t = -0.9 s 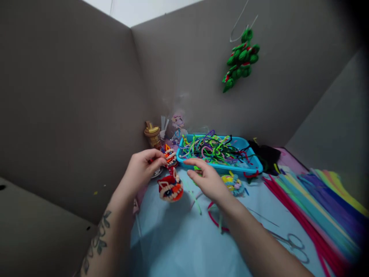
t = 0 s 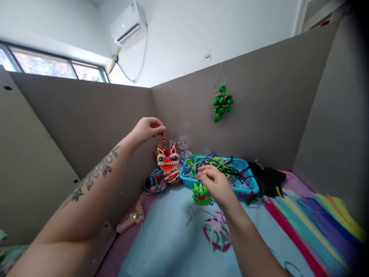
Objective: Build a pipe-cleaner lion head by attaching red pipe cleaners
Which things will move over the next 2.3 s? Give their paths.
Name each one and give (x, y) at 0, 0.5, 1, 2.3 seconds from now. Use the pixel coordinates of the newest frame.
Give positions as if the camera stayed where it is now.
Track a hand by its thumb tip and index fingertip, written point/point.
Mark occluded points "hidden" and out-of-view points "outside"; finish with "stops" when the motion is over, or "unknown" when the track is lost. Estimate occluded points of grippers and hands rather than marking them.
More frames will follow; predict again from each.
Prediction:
red, orange and white pipe-cleaner lion head: (168, 159) (158, 153) (170, 199) (192, 203)
left hand: (165, 128)/(163, 130) (164, 135)/(161, 135) (175, 165)/(176, 163) (173, 162)/(171, 164)
right hand: (199, 172)/(199, 181) (199, 173)/(199, 169) (182, 183)/(179, 179) (188, 182)/(188, 186)

